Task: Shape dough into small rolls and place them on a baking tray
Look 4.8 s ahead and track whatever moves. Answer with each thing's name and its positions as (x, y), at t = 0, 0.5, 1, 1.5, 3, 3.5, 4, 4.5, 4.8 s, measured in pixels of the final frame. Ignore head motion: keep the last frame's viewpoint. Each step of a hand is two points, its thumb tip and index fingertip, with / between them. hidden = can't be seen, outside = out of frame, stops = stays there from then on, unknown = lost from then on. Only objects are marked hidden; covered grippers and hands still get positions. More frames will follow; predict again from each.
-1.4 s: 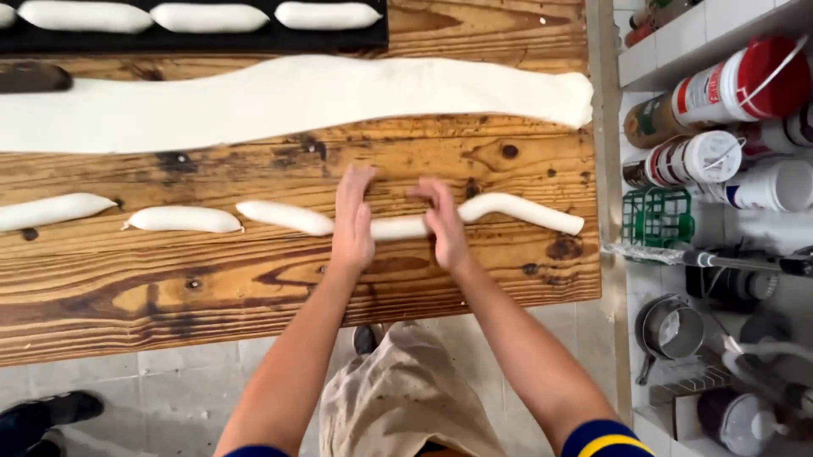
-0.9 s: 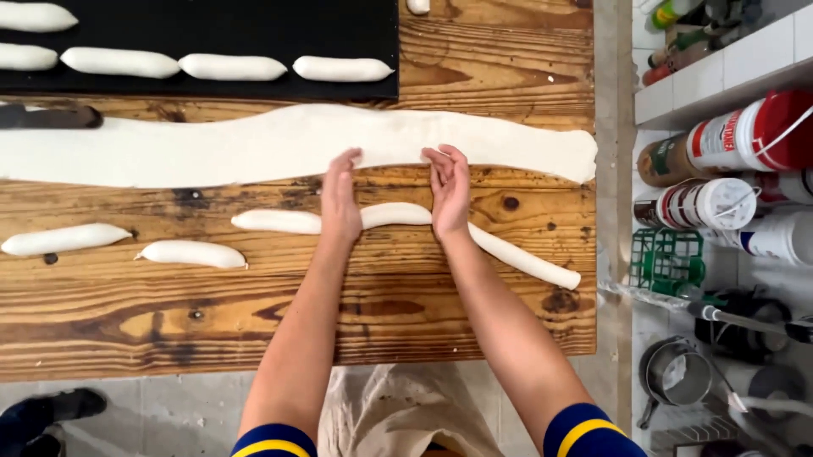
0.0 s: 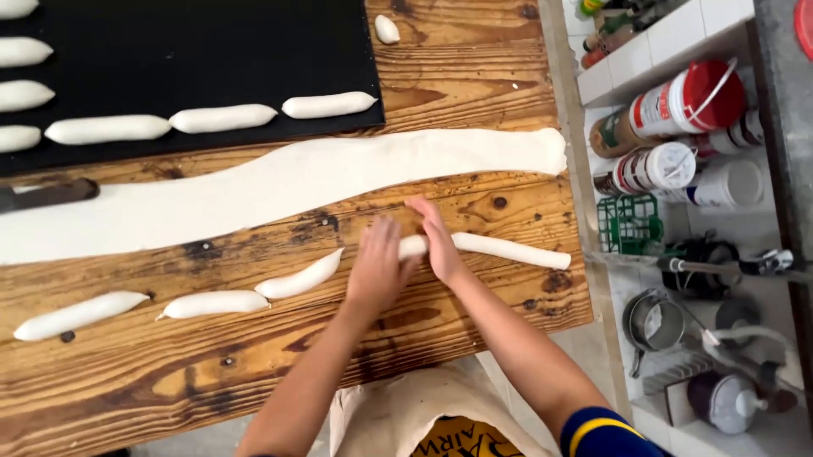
plump tapered dough roll: (406, 248) (403, 257) (411, 290) (389, 286) (395, 301) stops
long slender dough piece: (511, 250) (518, 259) (520, 258) (521, 262) (500, 263) (472, 234) (480, 253) (470, 234) (478, 247)
short dough end piece: hidden hidden hidden hidden (556, 259) (551, 230) (556, 244) (554, 230) (556, 242)
left hand: (425, 257)/(405, 222) (409, 270)/(398, 244) (435, 316)/(417, 286) (431, 277)/(421, 239) (457, 282)/(462, 257) (473, 281)/(462, 256) (469, 291)/(461, 270) (474, 300)/(463, 273) (469, 296)/(462, 270)
right hand: (424, 219)/(408, 200) (426, 194)/(408, 181) (419, 215)/(400, 206) (512, 286)/(510, 264) (520, 240)/(498, 225) (516, 172)/(493, 167) (518, 219)/(503, 200) (516, 195)/(504, 174) (509, 213)/(503, 195)

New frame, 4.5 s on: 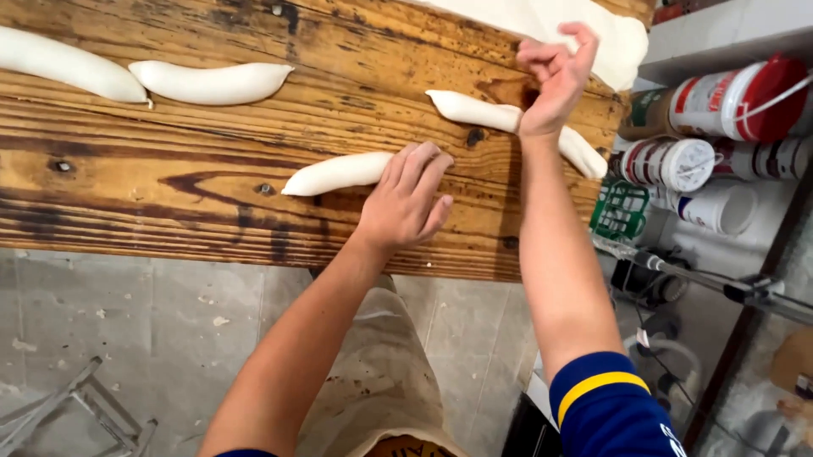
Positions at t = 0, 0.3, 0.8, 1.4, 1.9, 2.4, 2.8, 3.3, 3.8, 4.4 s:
long slender dough piece: (476, 110) (473, 136) (475, 89) (496, 102) (508, 166) (509, 172) (518, 157) (500, 113) (508, 139) (533, 246)
short dough end piece: (582, 152) (574, 171) (588, 143) (599, 143) (596, 152) (596, 152) (596, 152) (596, 152) (596, 152) (586, 148)
left hand: (449, 198)/(447, 159) (443, 192)/(447, 156) (447, 193)/(449, 154) (457, 198)/(453, 159) (490, 182)/(470, 133) (486, 216)/(470, 169) (514, 178)/(498, 114) (507, 103)/(473, 33) (500, 133)/(477, 72) (474, 297)/(471, 258)
right hand: (572, 64)/(561, 34) (542, 99)/(541, 74) (572, 48)/(572, 21) (558, 77)/(545, 26) (498, 194)/(515, 144) (494, 218)/(510, 166) (483, 163)/(489, 111) (476, 96)/(497, 35) (481, 133)/(508, 73) (578, 183)/(612, 135)

